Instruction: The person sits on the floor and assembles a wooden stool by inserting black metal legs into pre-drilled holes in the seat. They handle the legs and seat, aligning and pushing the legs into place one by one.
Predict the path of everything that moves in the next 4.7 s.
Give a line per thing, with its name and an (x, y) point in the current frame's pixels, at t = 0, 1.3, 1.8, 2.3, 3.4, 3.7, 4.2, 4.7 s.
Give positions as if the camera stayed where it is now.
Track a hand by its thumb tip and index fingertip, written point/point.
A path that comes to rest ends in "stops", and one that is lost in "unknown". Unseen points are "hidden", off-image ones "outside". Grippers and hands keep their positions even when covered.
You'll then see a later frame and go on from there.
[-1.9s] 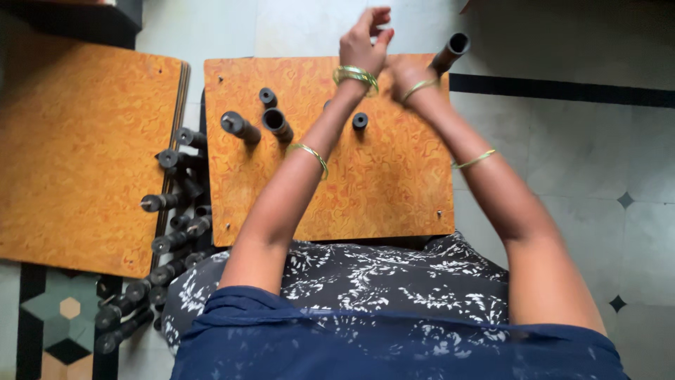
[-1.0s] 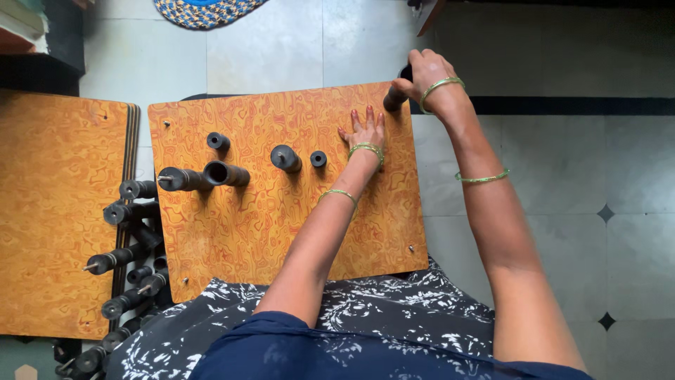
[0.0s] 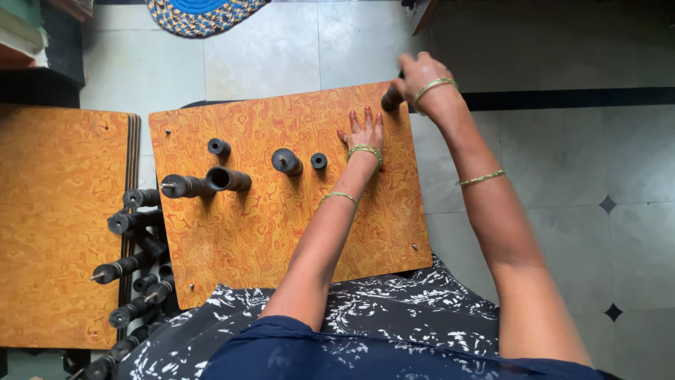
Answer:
long black hollow leg: (397, 93) (396, 91) (398, 95) (396, 93) (412, 70) (413, 71) (284, 112) (162, 150)
right hand: (391, 87)/(404, 68) (393, 97)/(397, 76) (396, 86)/(401, 68) (402, 95)/(396, 86) (433, 46)/(442, 39) (429, 44)/(439, 34) unknown

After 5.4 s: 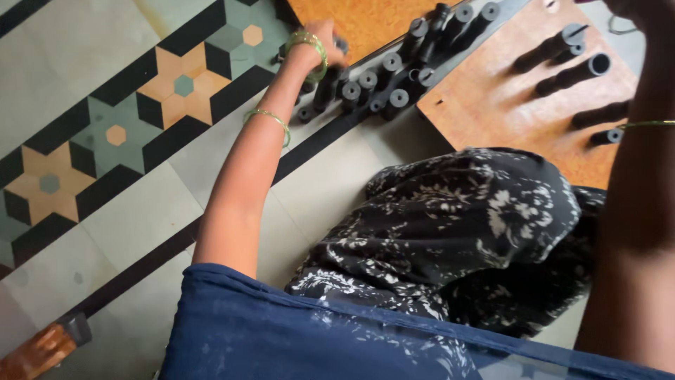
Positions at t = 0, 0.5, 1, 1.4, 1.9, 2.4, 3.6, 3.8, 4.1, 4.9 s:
long black hollow leg: (337, 49) (349, 67) hidden hidden hidden hidden hidden hidden hidden hidden
long black leg with screw: (548, 49) (548, 49) (548, 49) (548, 49) (574, 27) outside outside outside outside outside
long black hollow leg: (573, 75) (573, 75) (573, 75) (573, 75) (582, 60) outside outside outside stops
long black leg with screw: (601, 115) (601, 115) (601, 115) (601, 115) (601, 115) (601, 115) (601, 115) (601, 115) (601, 115) outside
short black leg: (570, 53) (570, 53) (570, 53) (570, 53) (570, 53) (570, 53) (570, 53) (570, 53) (570, 53) outside
left hand: (344, 68)/(333, 40) (342, 104)/(338, 78) (343, 73)/(343, 69) (497, 61)/(493, 29) (558, 52)/(570, 28) outside (487, 5)/outside (482, 6)/outside (518, 2)/outside (541, 58)/(562, 39)
right hand: (580, 22)/(594, 15) (584, 24)/(597, 18) (610, 21)/(623, 13) (578, 72)/(607, 43) (570, 91)/(585, 69) (583, 8)/outside outside outside (609, 49)/(641, 35) (662, 13)/outside

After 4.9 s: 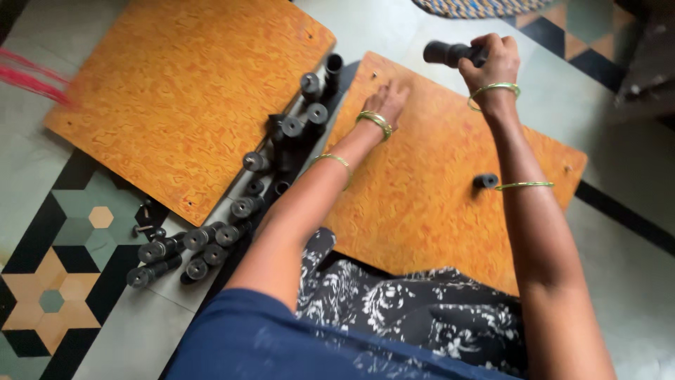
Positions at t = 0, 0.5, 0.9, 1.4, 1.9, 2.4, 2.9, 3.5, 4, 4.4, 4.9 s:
orange wooden board: (443, 179) (443, 179) (443, 179) (443, 179) (443, 179) (443, 179) (443, 179) (443, 179) (443, 179) (461, 188) (460, 194)
long black leg with screw: (454, 54) (370, 50) stops
short black leg: (354, 76) (316, 49) (311, 64) hidden hidden hidden hidden hidden hidden hidden hidden
short black leg: (485, 182) (485, 182) (485, 182) (485, 182) (485, 182) (449, 171) (387, 158) (311, 142) hidden hidden hidden
left hand: (392, 116)/(400, 95) (327, 64)/(316, 43) (326, 79)/(315, 57) (315, 163)/(323, 140) (305, 149)/(310, 142) (337, 126)/(334, 109) (295, 129)/(287, 115) (308, 129)/(303, 118) (353, 149)/(346, 134) (357, 155)/(342, 127) (343, 148)/(332, 124)
right hand: (464, 62)/(477, 45) (377, 50)/(380, 28) (381, 46)/(381, 5) (400, 75)/(402, 41) (454, 111)/(469, 86) (438, 165)/(455, 161) (327, 139)/(326, 126) (319, 145)/(320, 135) (485, 154)/(496, 157) (534, 242)/(565, 249) (539, 253)/(545, 260)

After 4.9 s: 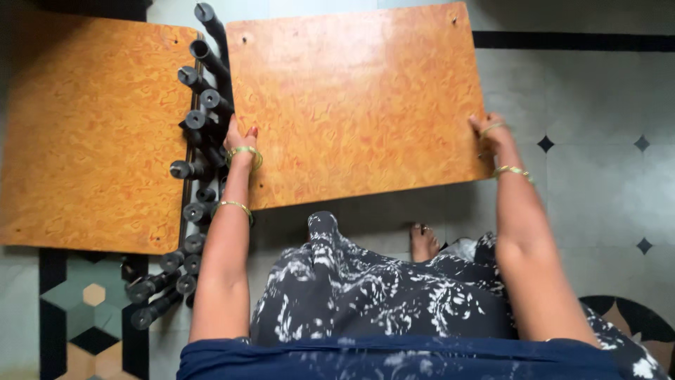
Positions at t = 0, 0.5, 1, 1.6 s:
orange wooden board: (359, 106) (384, 95) (381, 92) (371, 81)
left hand: (255, 127)/(233, 112) (239, 98)/(245, 86) (197, 63)/(220, 64) (326, 39)/(324, 11)
right hand: (469, 118)/(480, 121) (512, 83)/(514, 80) (528, 81)/(528, 81) outside

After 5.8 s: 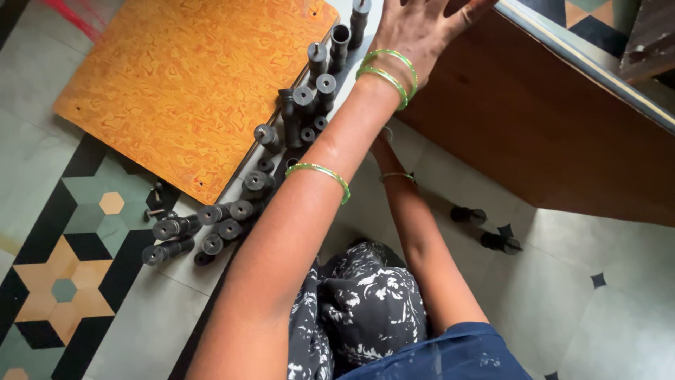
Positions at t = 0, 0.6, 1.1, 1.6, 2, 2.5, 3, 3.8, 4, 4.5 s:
orange wooden board: (538, 111) (524, 102) (555, 134) (532, 151) (521, 145) (525, 150) (588, 163) (248, 57) (193, 69) (167, 58)
left hand: (412, 39)/outside (412, 37)/(421, 27) (409, 44)/(404, 39) (412, 78)/(465, 17) (450, 97)/(459, 29) (496, 57)/(455, 82) (487, 94)/(482, 106) (122, 107)/(136, 106) (106, 122)/(123, 117) (116, 125)/(122, 123)
right hand: (349, 121)/(359, 110) (375, 149)/(392, 137) (398, 170)/(422, 145) outside (659, 130)/(622, 125) (646, 159)/(625, 151) outside (350, 35)/(329, 25) (279, 34)/(283, 42) (220, 11)/(225, 21)

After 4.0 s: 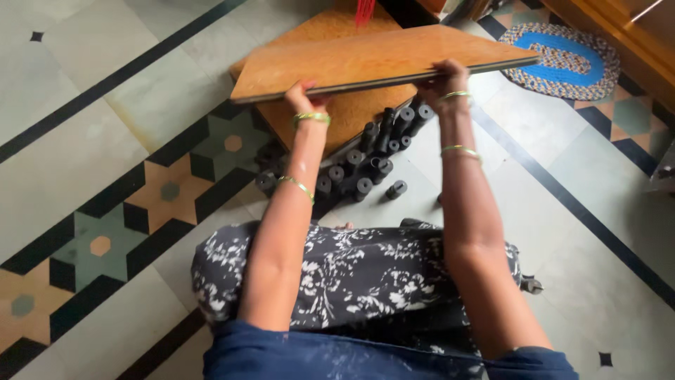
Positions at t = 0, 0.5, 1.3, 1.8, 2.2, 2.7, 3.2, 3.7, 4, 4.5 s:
orange wooden board: (374, 63) (348, 61) (333, 62) (330, 68) (330, 71) (327, 67) (326, 68) (316, 71) (314, 71) (318, 67)
left hand: (301, 77)/(310, 79) (292, 87)/(295, 88) (289, 94)/(289, 101) (297, 109)/(299, 112) (282, 131)/(275, 139) (278, 141)/(274, 142) (293, 139)/(294, 142) (285, 134)/(284, 140) (282, 129)/(280, 136) (304, 114)/(288, 112)
right hand: (438, 59)/(436, 66) (396, 45)/(393, 53) (357, 70)/(353, 77) (362, 86)/(362, 91) (366, 89)/(367, 98) (369, 83)/(371, 95) (412, 59)/(408, 67) (427, 62)/(423, 63) (427, 63)/(424, 64) (424, 65)/(419, 71)

